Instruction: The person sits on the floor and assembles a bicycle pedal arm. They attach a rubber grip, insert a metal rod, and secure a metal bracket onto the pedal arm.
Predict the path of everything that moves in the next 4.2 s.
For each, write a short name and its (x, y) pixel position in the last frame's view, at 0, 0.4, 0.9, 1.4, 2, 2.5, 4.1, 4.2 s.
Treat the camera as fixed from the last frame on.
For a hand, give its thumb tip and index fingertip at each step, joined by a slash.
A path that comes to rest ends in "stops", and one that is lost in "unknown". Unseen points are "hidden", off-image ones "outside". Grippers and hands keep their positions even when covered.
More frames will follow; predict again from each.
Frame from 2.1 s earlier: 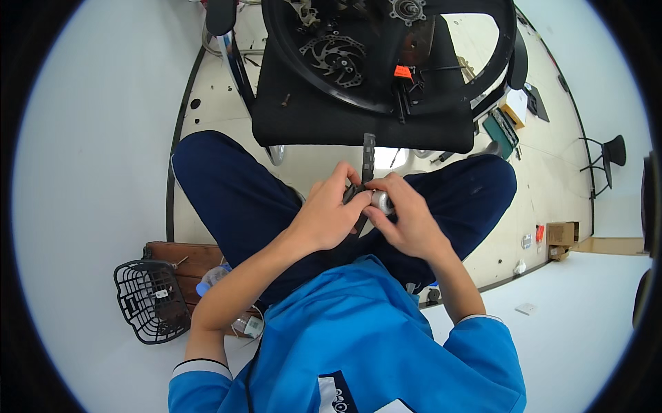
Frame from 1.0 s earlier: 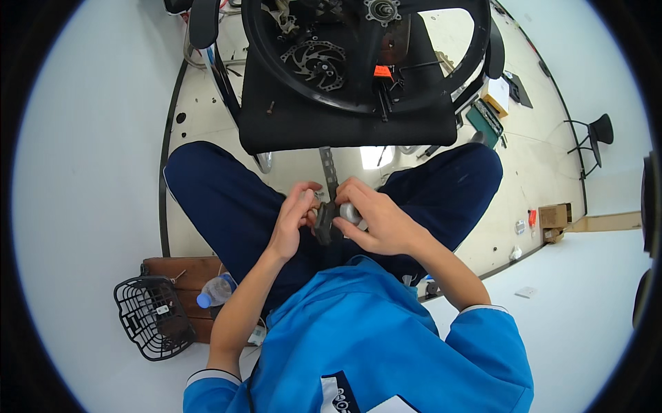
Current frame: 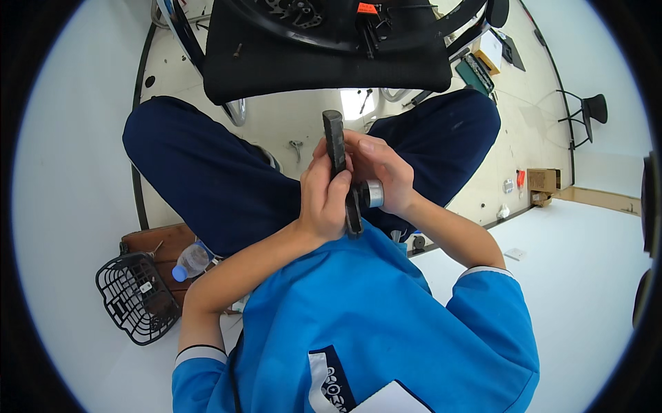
black handlebar piece with rubber grip and silver bell: (344, 178) (340, 183) (302, 157) (300, 147) (258, 65) (252, 68) (260, 94) (260, 91)
left hand: (343, 173)/(347, 166) (339, 176)/(346, 166) (291, 116)/(320, 124) (280, 105)/(322, 117) (242, 39)/(263, 45) (234, 50)/(259, 53) (230, 60)/(241, 77) (233, 60)/(245, 76)
right hand: (364, 141)/(320, 150) (347, 156)/(320, 160) (331, 148)/(316, 108) (302, 133)/(297, 106) (316, 55)/(325, 33) (318, 76)/(338, 73) (314, 75)/(310, 55) (323, 69)/(321, 50)

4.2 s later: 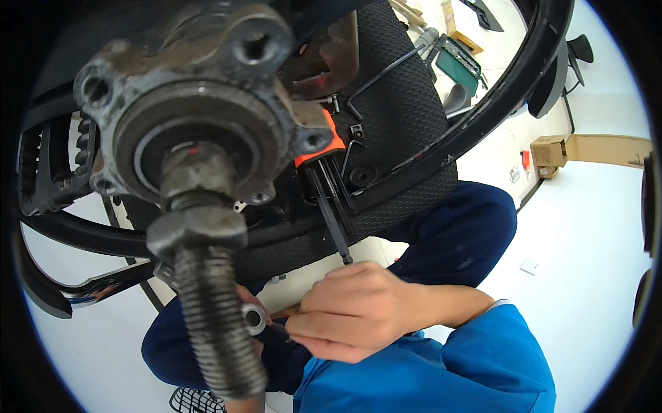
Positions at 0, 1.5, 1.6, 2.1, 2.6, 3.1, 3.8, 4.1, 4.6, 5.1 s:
black handlebar piece with rubber grip and silver bell: (252, 318) (255, 309) (255, 310) (253, 311) (254, 315) (255, 313) (256, 330) (268, 347) (283, 374) (314, 393)
hex key set in orange holder: (322, 165) (365, 110) (364, 110) (340, 163) (338, 169) stops
small round black bracket: (361, 173) hidden hidden hidden hidden (382, 172) (322, 321) (315, 352) (386, 398) (370, 398)
left hand: (204, 299)/(224, 294) (228, 294)/(247, 285) (228, 294)/(247, 284) (228, 296)/(245, 285) (230, 298)/(248, 286) (232, 298)/(250, 286) (211, 298)/(247, 311) (221, 318)/(262, 328) (239, 376)/(275, 360) outside/(290, 377)
right hand: (312, 333)/(300, 317) (381, 128)/(371, 83) (380, 129)/(372, 84) (359, 154)/(346, 141) (372, 155)/(375, 140) (396, 167)/(375, 148) (341, 322)/(322, 311) (330, 349)/(307, 322) (387, 387)/(387, 376) (369, 381)/(351, 378)

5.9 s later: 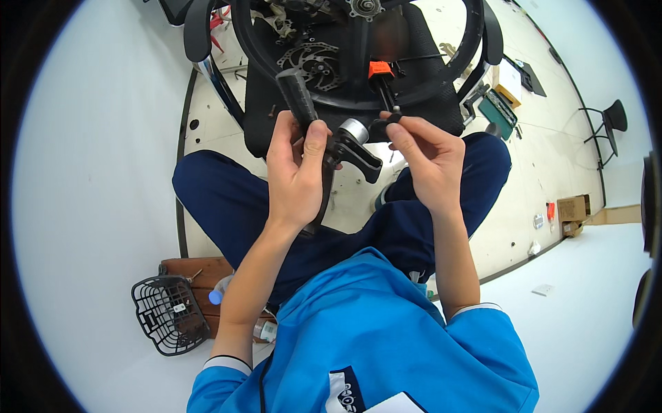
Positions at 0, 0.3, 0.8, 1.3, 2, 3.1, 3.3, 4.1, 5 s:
black handlebar piece with rubber grip and silver bell: (329, 150) (328, 146) (339, 194) (304, 188) (280, 195) (272, 183) (275, 181) (278, 174) (288, 173)
small round black bracket: (385, 125) (370, 137) (372, 181) (413, 151) hidden (403, 70) stops
small dark bolt: (272, 110) (272, 110) (272, 110) (272, 110) (272, 110) (287, 164) (285, 165) (295, 170) (303, 165)
left hand: (318, 122)/(324, 125) (337, 140)/(327, 133) (368, 213)/(341, 198) (316, 174)/(288, 163) (262, 170)/(279, 160) (244, 150)/(260, 142) (253, 147)/(267, 139) (285, 171)/(272, 148) (296, 175)/(283, 156)
right hand: (393, 130)/(385, 118) (375, 150)/(370, 129) (384, 193)/(372, 177) (411, 158)/(409, 146) (364, 89)/(359, 74) (303, 171)/(295, 161) (301, 172)/(292, 164) (306, 176)/(300, 160) (313, 174)/(311, 159)

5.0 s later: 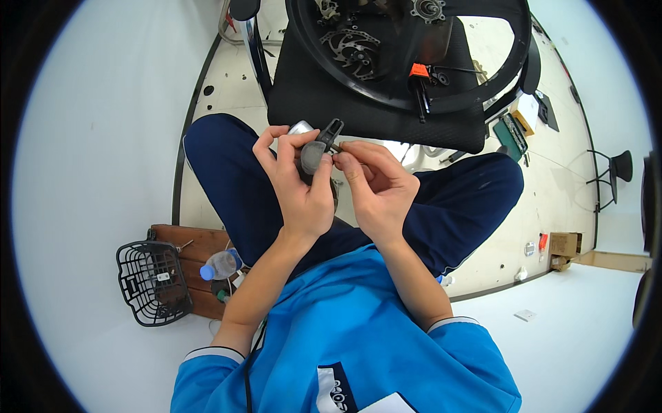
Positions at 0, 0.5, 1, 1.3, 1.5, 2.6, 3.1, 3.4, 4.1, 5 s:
black handlebar piece with rubber grip and silver bell: (316, 155) (323, 162) (328, 159) (327, 159) (334, 164) (250, 145) (238, 160) (253, 161) (354, 99) (379, 124)
small dark bolt: (336, 150) (337, 151) (345, 153) (344, 155) (350, 156) hidden hidden hidden hidden hidden
silver brake lever: (336, 185) (336, 185) (336, 185) (336, 185) (336, 185) (336, 185) (333, 189) (331, 192) (404, 123) (426, 133)
left hand: (323, 159)/(314, 136) (324, 153)/(321, 138) (334, 154)/(328, 139) (331, 159)/(327, 142) (338, 161)/(333, 142) (235, 144)/(242, 120) (225, 157)/(228, 138) (245, 151)/(234, 131) (365, 86)/(363, 79) (364, 90)/(404, 134)
right hand: (344, 161)/(345, 145) (350, 164)/(346, 152) (354, 165)/(358, 153) (350, 167)/(358, 159) (359, 161)/(362, 156) (366, 199)/(367, 201) (330, 192)/(336, 187) (321, 183)/(320, 191) (400, 119)/(402, 124) (424, 128)/(420, 112)

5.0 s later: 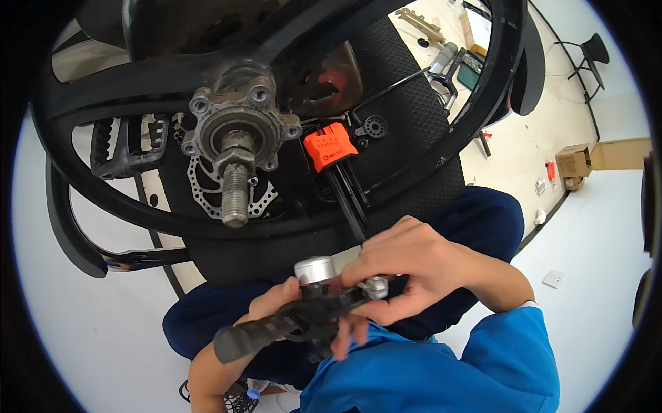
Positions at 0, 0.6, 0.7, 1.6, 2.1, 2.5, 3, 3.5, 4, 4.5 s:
black handlebar piece with rubber grip and silver bell: (308, 312) (298, 271) (296, 276) (290, 289) (296, 290) (284, 289) (282, 291) (276, 286) (278, 289) (299, 293)
silver brake lever: (372, 288) (357, 227) (343, 247) (329, 258) (323, 261) (336, 260) (344, 272) (352, 237) (313, 275) (323, 285)
left hand: (269, 266)/(347, 288) (318, 280)/(287, 255) (310, 280)/(280, 256) (294, 286)/(296, 279) (310, 294)/(291, 281) (295, 293)/(273, 283) (287, 294)/(263, 284) (282, 289)/(267, 279) (284, 291)/(275, 270) (314, 291)/(292, 285)
right hand: (364, 308)/(351, 287) (355, 241)/(354, 224) (346, 252)/(340, 242) (320, 239)/(320, 235) (324, 252)/(323, 245) (340, 267)/(334, 247) (350, 265)/(348, 255) (348, 194)/(319, 218) (291, 240)/(320, 242) (286, 261)/(322, 246)

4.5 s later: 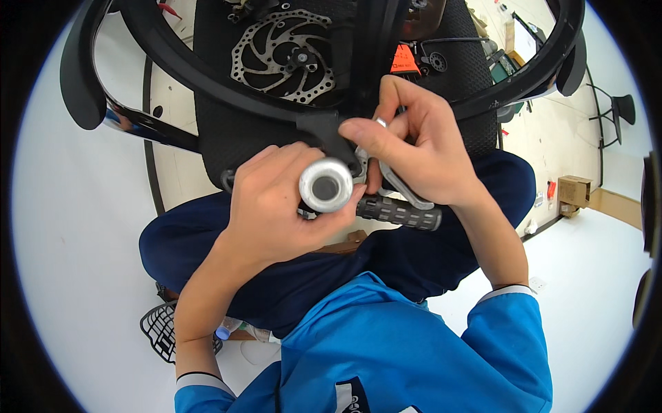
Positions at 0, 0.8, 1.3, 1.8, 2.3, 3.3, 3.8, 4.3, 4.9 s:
black handlebar piece with rubber grip and silver bell: (333, 191) (347, 206) (345, 216) (307, 204) (209, 238) (316, 318) (328, 314) (330, 318) (339, 317)
small dark bolt: hidden hidden hidden hidden hidden (360, 238) (347, 262) (351, 255) (364, 257)
silver brake lever: (385, 168) (383, 193) (385, 194) (359, 166) (184, 144) (318, 270) (330, 265) (330, 269) (339, 270)
left hand: (352, 191)/(328, 179) (356, 212)/(337, 201) (354, 221)/(324, 215) (324, 202)/(299, 200) (174, 185)/(256, 212) (294, 272)/(347, 320) (315, 265)/(358, 322) (318, 265)/(361, 326) (327, 268)/(366, 325)
right hand: (350, 131)/(384, 134) (382, 87)/(324, 144) (328, 93)/(326, 158) (402, 135)/(380, 128) (354, 182)/(350, 148) (388, 243)/(380, 228) (367, 272)/(361, 264) (369, 269)/(367, 257) (386, 270)/(386, 249)

